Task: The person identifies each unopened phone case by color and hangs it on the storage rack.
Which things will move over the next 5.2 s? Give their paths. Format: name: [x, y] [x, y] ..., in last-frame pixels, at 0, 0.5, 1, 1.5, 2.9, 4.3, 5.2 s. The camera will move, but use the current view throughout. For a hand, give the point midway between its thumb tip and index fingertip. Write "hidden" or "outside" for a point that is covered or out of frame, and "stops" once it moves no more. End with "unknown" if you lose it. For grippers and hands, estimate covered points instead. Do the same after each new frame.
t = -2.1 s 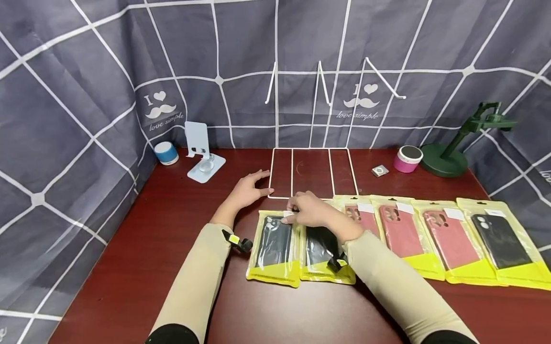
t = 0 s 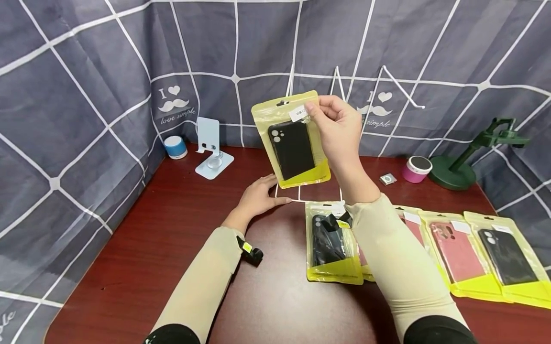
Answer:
black phone case in yellow pouch: [291, 142] [290, 137] [288, 118] stops
black phone case in yellow pouch: [331, 243] [331, 243] [331, 243] [331, 243] [331, 243] [327, 235] [328, 231]
right hand: [310, 104] [308, 102] [309, 92] [311, 88] [340, 198] [345, 199] [346, 195]

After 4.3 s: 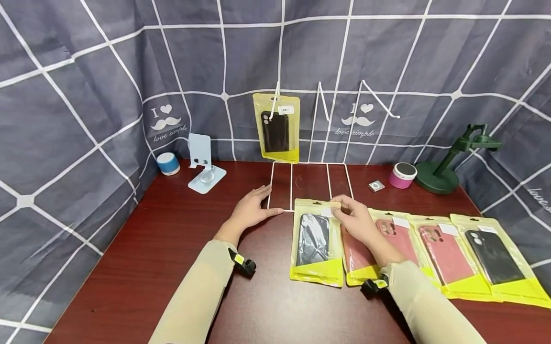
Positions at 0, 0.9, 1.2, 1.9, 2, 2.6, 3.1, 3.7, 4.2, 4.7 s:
black phone case in yellow pouch: [316, 241] [316, 237] [303, 209] [276, 151] [278, 152] [272, 149] [272, 142] [276, 135] stops
right hand: [333, 206] [334, 202] [319, 177] [293, 118] [295, 117] [286, 129] [282, 151] [287, 148] [285, 148] [291, 147]

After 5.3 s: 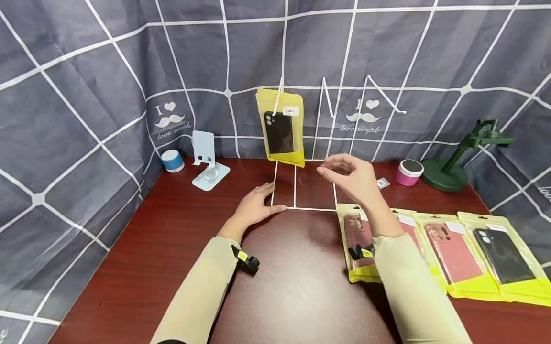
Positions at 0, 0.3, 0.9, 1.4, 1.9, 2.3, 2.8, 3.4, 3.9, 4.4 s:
pink phone case in yellow pouch: [360, 240] [360, 240] [360, 240] [363, 242] [363, 242] [361, 245] [349, 235] [345, 239] [334, 188] [339, 153]
right hand: [325, 166] [351, 186] [364, 197] [365, 213] [366, 213] [365, 212] [364, 196] [365, 201] [363, 152] [358, 116]

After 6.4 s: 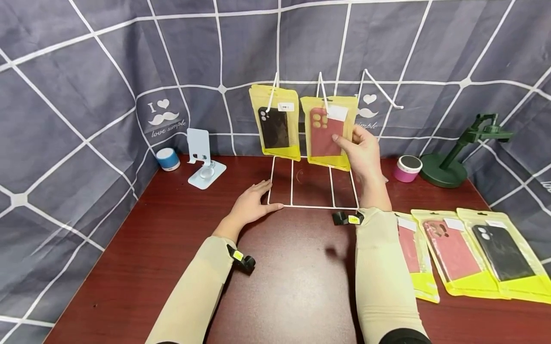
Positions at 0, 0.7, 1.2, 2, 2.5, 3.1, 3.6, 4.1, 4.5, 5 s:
pink phone case in yellow pouch: [411, 252] [411, 252] [411, 252] [411, 252] [411, 252] [411, 252] [404, 260] [393, 257] [392, 256] [390, 265]
right hand: [337, 132] [336, 132] [342, 134] [355, 124] [363, 126] [393, 185] [403, 223] [401, 224] [402, 226] [406, 226]

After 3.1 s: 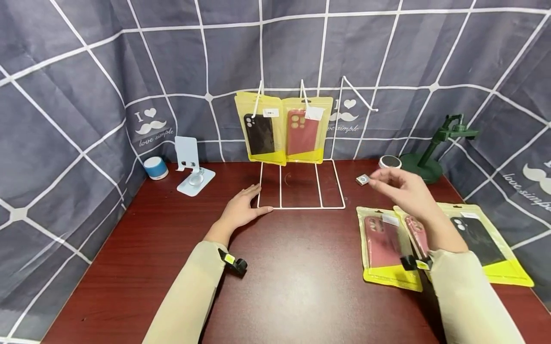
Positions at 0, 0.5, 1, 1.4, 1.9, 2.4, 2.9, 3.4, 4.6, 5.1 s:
pink phone case in yellow pouch: [385, 245] [383, 247] [374, 245] [373, 245] [372, 253] [371, 257] [370, 258] [365, 244] [361, 232] [319, 182]
right hand: [374, 182] [386, 219] [384, 220] [385, 222] [389, 222] [388, 229] [387, 231] [379, 206] [381, 195] [350, 162]

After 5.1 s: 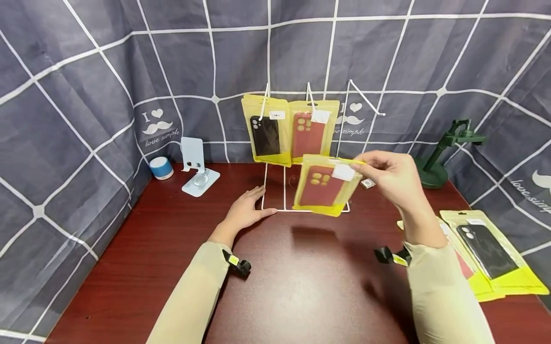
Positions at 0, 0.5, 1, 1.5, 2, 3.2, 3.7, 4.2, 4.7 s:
pink phone case in yellow pouch: [325, 185] [313, 160] [313, 158] [311, 154] [313, 145] [313, 139] stops
right hand: [357, 165] [339, 129] [338, 124] [336, 124] [318, 143] [335, 132] [341, 130] [352, 134] [378, 148]

